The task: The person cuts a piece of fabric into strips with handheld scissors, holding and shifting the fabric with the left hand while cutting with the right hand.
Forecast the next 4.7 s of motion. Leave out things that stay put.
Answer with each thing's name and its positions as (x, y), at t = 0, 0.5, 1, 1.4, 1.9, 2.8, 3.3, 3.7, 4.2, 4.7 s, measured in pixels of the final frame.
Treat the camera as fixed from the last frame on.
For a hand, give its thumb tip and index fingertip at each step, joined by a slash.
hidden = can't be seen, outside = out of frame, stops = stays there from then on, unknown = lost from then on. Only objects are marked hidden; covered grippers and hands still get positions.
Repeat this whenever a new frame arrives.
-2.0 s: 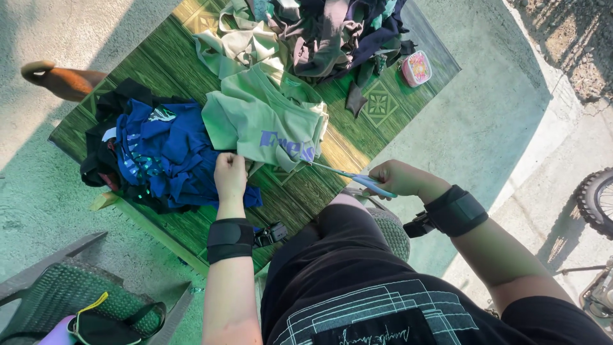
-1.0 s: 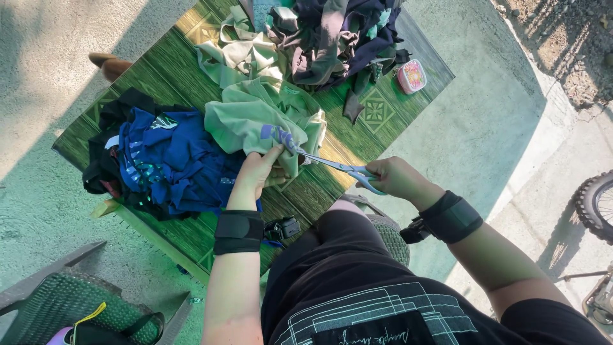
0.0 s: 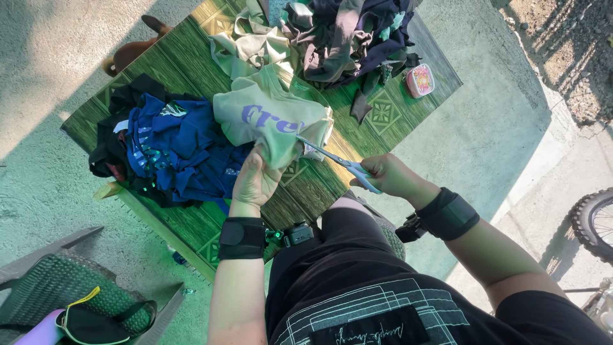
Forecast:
scissors with lavender-blue handles: (343, 163) (348, 163) (366, 190) (376, 186) (364, 168) (354, 173) (354, 179) (344, 174) (340, 168) (350, 187)
pale green fabric with purple lettering: (270, 119) (267, 122) (277, 136) (286, 129) (286, 125) (294, 120) (296, 123) (290, 125) stops
left hand: (256, 155)/(273, 141) (294, 163)/(286, 156) (290, 145)/(274, 132) (260, 127)/(266, 120) (300, 137)/(307, 135) (291, 129)/(311, 127) (276, 128)/(297, 118) (309, 156)/(305, 125) (312, 159)/(309, 128) (274, 129)/(291, 127)
right hand: (352, 185)/(360, 183) (354, 185)/(359, 185) (375, 208)/(381, 210) (383, 207)/(386, 210) (369, 193)/(369, 196) (365, 194)/(367, 198) (364, 199)/(367, 205) (358, 199)/(352, 200) (361, 192)/(355, 201) (364, 210)/(364, 211)

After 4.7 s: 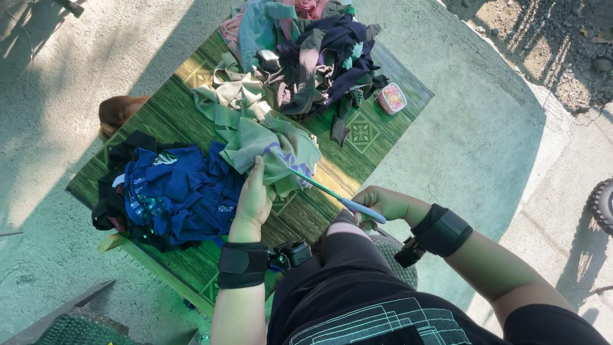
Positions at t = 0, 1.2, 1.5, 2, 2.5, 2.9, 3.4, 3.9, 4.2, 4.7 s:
scissors with lavender-blue handles: (339, 198) (319, 175) (319, 175) (332, 185) (318, 183) (309, 183) (308, 182) (311, 179) (309, 178) (325, 191)
pale green fabric with purple lettering: (269, 150) (265, 146) (266, 147) (256, 148) (254, 152) (250, 155) (252, 154) (259, 149) stops
left hand: (254, 157)/(273, 151) (286, 173)/(284, 155) (286, 173)/(280, 153) (223, 156)/(243, 138) (243, 171)/(236, 141) (265, 187)/(245, 148) (267, 188)/(248, 146) (271, 171)/(266, 151) (271, 173)/(263, 148) (246, 178)/(249, 149)
right hand: (355, 219)/(356, 219) (339, 195)/(334, 200) (333, 198)/(340, 201) (351, 209)/(350, 208) (336, 206)/(340, 206) (333, 204)/(330, 208) (327, 206)/(333, 205) (327, 202)/(333, 203) (327, 210)/(334, 207) (344, 216)/(344, 214)

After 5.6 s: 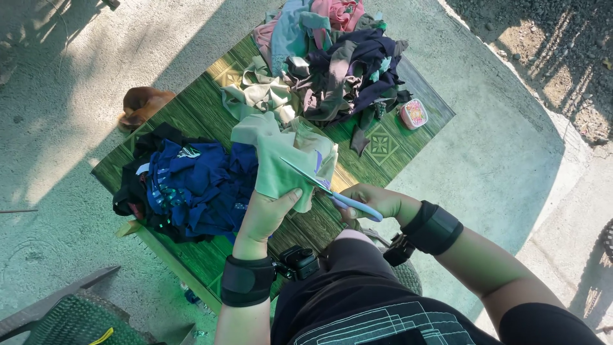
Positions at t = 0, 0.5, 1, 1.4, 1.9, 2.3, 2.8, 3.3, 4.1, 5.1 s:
scissors with lavender-blue handles: (329, 192) (334, 193) (328, 190) (325, 188) (320, 183) (316, 181) (313, 175) (300, 112) (414, 49) (365, 75)
pale green fabric with purple lettering: (282, 158) (274, 147) (275, 148) (277, 152) (280, 151) (276, 152) (279, 150) (261, 165) (329, 95) (291, 159)
left hand: (297, 192)/(286, 155) (259, 168)/(261, 151) (291, 176)/(278, 147) (291, 177)/(280, 151) (300, 180)/(290, 156) (299, 182)/(292, 163) (304, 182)/(288, 149) (174, 195)/(175, 186) (299, 149)/(280, 121) (261, 179)/(250, 144)
right hand: (345, 216)/(346, 216) (350, 219)/(354, 218) (343, 215)/(347, 215) (338, 214)/(345, 214) (335, 206)/(339, 210) (332, 204)/(333, 205) (327, 199)/(332, 200) (308, 144)/(321, 128) (345, 105)/(362, 83) (335, 147)/(337, 133)

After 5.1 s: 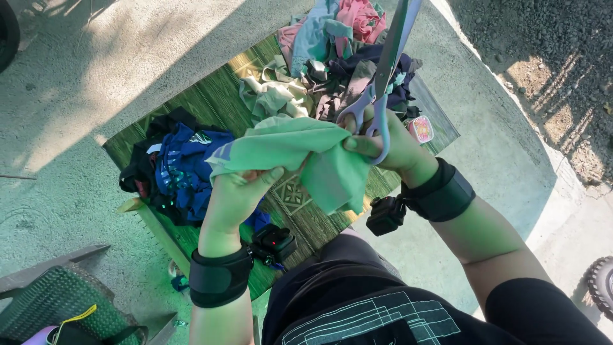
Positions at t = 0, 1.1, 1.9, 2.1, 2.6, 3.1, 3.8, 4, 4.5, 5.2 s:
scissors with lavender-blue handles: (382, 81) (317, 115) (329, 140) (344, 142) (348, 107) (377, 97) (342, 121) (330, 148) (384, 78) (352, 215)
pale green fabric with purple lettering: (302, 153) (278, 130) (286, 163) (296, 169) (305, 162) (307, 156) (292, 159) (293, 162) (324, 145) (310, 134)
left hand: (272, 168)/(264, 134) (289, 154)/(265, 126) (257, 168)/(251, 164) (270, 201)/(263, 195) (275, 182)/(257, 177) (273, 177)/(257, 170) (271, 160)/(263, 153) (278, 169)/(277, 151) (301, 176)/(296, 165) (307, 157)/(299, 145)
right hand: (345, 147)/(349, 135) (315, 153)/(320, 138) (334, 161)/(324, 141) (354, 154)/(348, 134) (352, 134)/(355, 116) (369, 132)/(370, 118) (327, 158)/(330, 133) (321, 183)/(323, 151) (363, 124)/(365, 104) (363, 231)/(349, 230)

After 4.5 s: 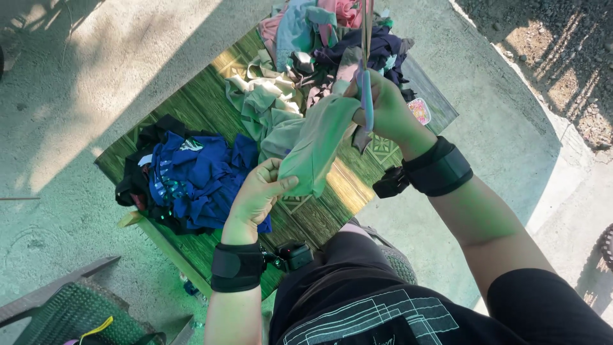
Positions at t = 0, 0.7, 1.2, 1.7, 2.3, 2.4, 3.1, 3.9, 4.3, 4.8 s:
scissors with lavender-blue handles: (366, 65) (350, 208) (333, 179) (335, 186) (333, 179) (333, 179) (335, 177) (383, 181) (348, 141) (325, 127)
pale green fabric with purple lettering: (311, 142) (297, 130) (297, 123) (298, 127) (299, 127) (299, 127) (299, 127) (306, 129) (304, 129) (298, 129)
left hand: (292, 177)/(286, 164) (297, 154)/(288, 142) (307, 156)/(291, 147) (311, 154)/(292, 148) (314, 157)/(299, 151) (315, 157)/(299, 150) (319, 153)/(302, 147) (300, 149)/(293, 145) (305, 154)/(295, 155) (297, 150)/(292, 135)
right hand: (350, 116)/(349, 95) (361, 224)/(348, 223) (346, 198)/(340, 208) (347, 202)/(339, 212) (344, 197)/(335, 205) (345, 196)/(336, 205) (346, 194)/(340, 208) (396, 198)/(384, 216) (336, 181)/(338, 169) (313, 161)/(313, 154)

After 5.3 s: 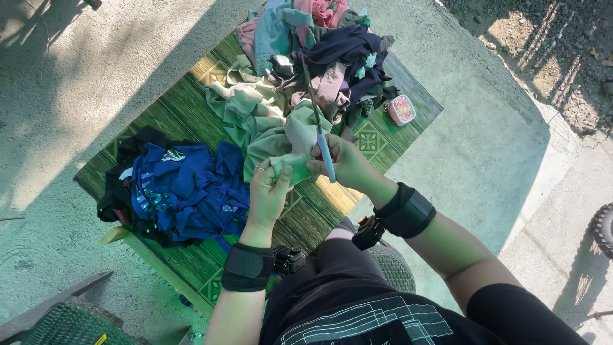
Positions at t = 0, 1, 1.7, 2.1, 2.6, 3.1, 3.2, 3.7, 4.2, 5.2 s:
scissors with lavender-blue handles: (318, 127) (341, 164) (349, 193) (334, 180) (337, 182) (335, 175) (333, 174) (336, 181) (336, 172) (338, 185)
left hand: (291, 167)/(293, 164) (301, 155)/(307, 144) (314, 165)/(310, 143) (319, 169)/(313, 146) (306, 163)/(303, 140) (313, 160)/(304, 140) (313, 161)/(305, 141) (301, 158)/(291, 136) (302, 153)/(298, 131) (255, 142)/(285, 133)
right hand: (311, 168)/(313, 154) (347, 194)/(349, 176) (360, 216)/(358, 219) (342, 209)/(343, 211) (345, 209)/(353, 214) (343, 203)/(346, 205) (342, 200)/(344, 203) (343, 206)/(350, 210) (343, 195)/(342, 202) (347, 208)/(348, 211)

